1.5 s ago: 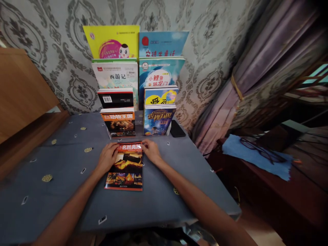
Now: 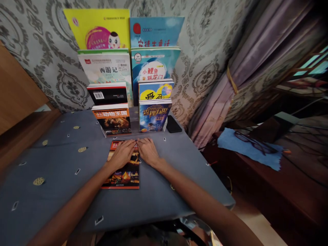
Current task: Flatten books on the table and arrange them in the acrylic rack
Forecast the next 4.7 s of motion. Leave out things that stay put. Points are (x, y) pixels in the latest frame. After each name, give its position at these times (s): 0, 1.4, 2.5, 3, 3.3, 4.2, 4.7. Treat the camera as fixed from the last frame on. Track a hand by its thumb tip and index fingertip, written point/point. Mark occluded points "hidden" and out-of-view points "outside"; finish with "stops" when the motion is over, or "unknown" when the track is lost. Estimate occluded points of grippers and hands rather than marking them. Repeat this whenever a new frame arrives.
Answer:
left hand: (133, 148)/(138, 144) (133, 149)/(137, 144) (133, 149)/(137, 145) (113, 148)/(116, 144) (103, 165)/(110, 158) (133, 199)/(142, 189) (133, 201)/(141, 191)
right hand: (138, 146)/(135, 144) (138, 154)/(133, 151) (140, 199)/(130, 194) (140, 198)/(129, 191) (139, 198)/(130, 192) (142, 193)/(131, 186) (140, 189)/(129, 182)

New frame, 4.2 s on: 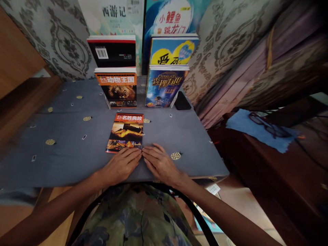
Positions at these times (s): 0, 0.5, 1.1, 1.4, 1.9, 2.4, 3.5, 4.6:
red and black book with Great Wall cover (名胜典故): (126, 133) (126, 133) (126, 133) (128, 135) (128, 136) (124, 127) (119, 99) (116, 88)
left hand: (136, 163)/(145, 156) (137, 163)/(144, 157) (137, 164)/(144, 160) (123, 138)/(123, 128) (117, 128)/(119, 123) (113, 122)/(115, 115) (103, 99)/(108, 89) (97, 84)/(101, 74)
right hand: (145, 159)/(135, 152) (143, 156)/(134, 149) (143, 156)/(133, 150) (141, 145)/(138, 136) (143, 139)/(140, 129) (136, 126)/(134, 125) (135, 100)/(131, 99) (133, 81)/(128, 82)

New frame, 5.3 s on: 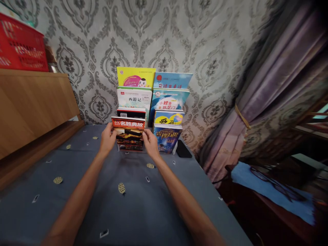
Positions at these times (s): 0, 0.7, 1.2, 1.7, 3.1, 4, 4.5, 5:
left hand: (116, 131)/(119, 124) (117, 130)/(119, 124) (117, 130)/(119, 125) (117, 133)/(119, 128) (121, 137)/(123, 133) (123, 139)/(124, 137) stops

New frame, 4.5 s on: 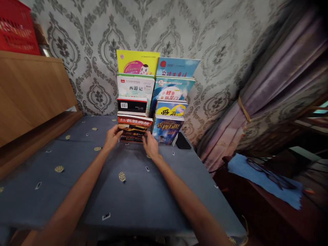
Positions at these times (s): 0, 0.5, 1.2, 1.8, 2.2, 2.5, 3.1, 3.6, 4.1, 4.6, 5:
left hand: (124, 131)/(124, 128) (125, 130)/(125, 127) (124, 130)/(125, 128) (122, 130)/(122, 126) (130, 120)/(132, 107) (125, 119)/(132, 111) (125, 119)/(133, 112) (125, 119)/(134, 112) (123, 122)/(134, 115) (122, 123)/(132, 114) (118, 121)/(116, 110)
right hand: (143, 137)/(143, 134) (144, 136)/(144, 134) (146, 134)/(144, 133) (146, 134)/(143, 132) (145, 134)/(143, 133) (145, 134)/(143, 133) (145, 136)/(143, 135) (145, 138)/(143, 138) (145, 136)/(143, 134) (146, 128)/(144, 117) (144, 130)/(144, 120)

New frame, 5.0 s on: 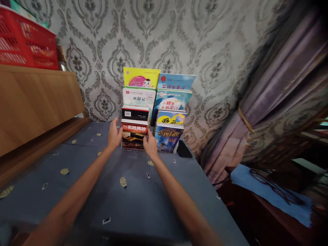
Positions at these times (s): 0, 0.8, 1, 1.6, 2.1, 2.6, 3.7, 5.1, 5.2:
left hand: (122, 128)/(121, 117) (124, 131)/(125, 124) (123, 133)/(125, 127) (123, 133)/(125, 128) (125, 124)/(125, 116) (125, 126)/(125, 116) (135, 130)/(138, 120) (137, 161)/(145, 154) (137, 161)/(145, 154)
right hand: (146, 137)/(146, 128) (144, 140)/(144, 132) (143, 142)/(144, 136) (143, 144)/(144, 139) (142, 133)/(146, 123) (142, 136)/(146, 125) (140, 161)/(138, 151) (141, 162)/(135, 155) (141, 163)/(135, 155)

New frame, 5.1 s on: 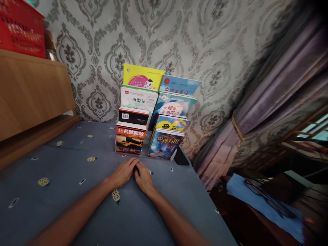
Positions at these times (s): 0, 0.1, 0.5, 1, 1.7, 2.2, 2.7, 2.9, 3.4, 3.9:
left hand: (132, 169)/(141, 161) (132, 169)/(141, 161) (132, 169)/(141, 161) (131, 169)/(140, 162) (159, 127)/(157, 111) unknown
right hand: (136, 170)/(129, 162) (136, 170)/(129, 162) (136, 170)/(129, 163) (135, 171)/(128, 165) (186, 124)/(187, 118) (183, 124)/(182, 119) (185, 125)/(184, 120) (188, 145)/(188, 140) (182, 163)/(187, 157) (184, 164)/(187, 158)

